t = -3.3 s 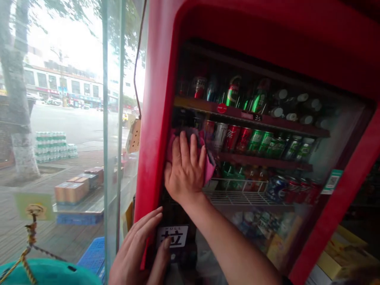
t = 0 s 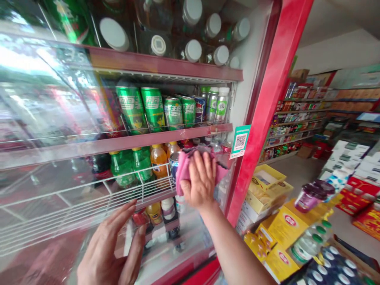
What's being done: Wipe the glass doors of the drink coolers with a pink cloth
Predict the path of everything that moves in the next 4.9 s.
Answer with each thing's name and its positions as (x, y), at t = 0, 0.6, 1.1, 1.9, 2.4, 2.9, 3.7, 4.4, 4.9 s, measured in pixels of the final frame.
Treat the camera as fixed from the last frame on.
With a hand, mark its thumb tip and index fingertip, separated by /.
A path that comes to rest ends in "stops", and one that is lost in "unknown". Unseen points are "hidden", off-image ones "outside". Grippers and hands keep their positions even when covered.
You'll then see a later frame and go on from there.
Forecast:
pink cleaning cloth: (199, 169) (128, 189) (113, 180) (22, 232) (17, 188) outside outside (131, 117) (146, 154)
left hand: (139, 228)/(135, 206) (84, 234)/(50, 212) outside outside outside unknown
right hand: (183, 180)/(190, 157) (105, 214)/(95, 189) (90, 196)/(111, 164) (5, 254)/outside outside/(24, 149) unknown

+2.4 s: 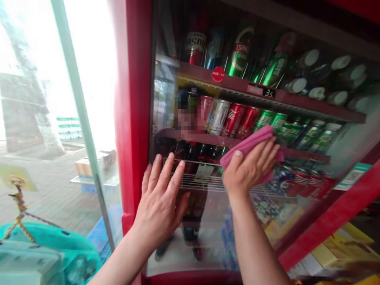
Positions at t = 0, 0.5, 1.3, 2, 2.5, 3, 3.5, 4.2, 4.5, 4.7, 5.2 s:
pink cleaning cloth: (252, 153) (193, 127) (212, 130) (309, 132) (284, 156) (332, 147) (357, 138) (323, 165) (243, 182) (242, 159) (172, 145)
left hand: (182, 191)/(182, 163) (170, 201)/(162, 173) (177, 202)/(171, 176) (214, 191)/(221, 166) (247, 188)/(265, 163) (276, 190)/(294, 165) (290, 194)/(307, 170) (237, 192)/(245, 170) (219, 197)/(224, 175) (210, 199)/(213, 177) (181, 216)/(168, 198)
right hand: (234, 153)/(265, 136) (170, 141)/(170, 111) (193, 144)/(198, 115) (284, 137)/(312, 114) (263, 166)/(272, 143) (311, 150)/(340, 133) (332, 142)/(368, 125) (304, 168)/(337, 158) (226, 189)/(238, 171) (217, 170)/(229, 146) (152, 164)/(147, 140)

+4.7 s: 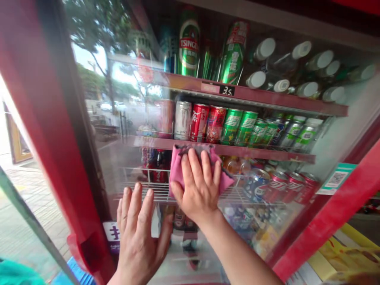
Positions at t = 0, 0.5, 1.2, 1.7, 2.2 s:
pink cleaning cloth: (199, 169) (117, 157) (172, 214) outside (87, 279)
left hand: (164, 216)/(150, 194) (131, 238)/(93, 222) (111, 264)/(90, 236) outside/(62, 250) (83, 277)/(85, 245)
right hand: (172, 182)/(180, 155) (88, 180)/(78, 154) (173, 222)/(170, 208) outside/(108, 278) outside/(82, 271)

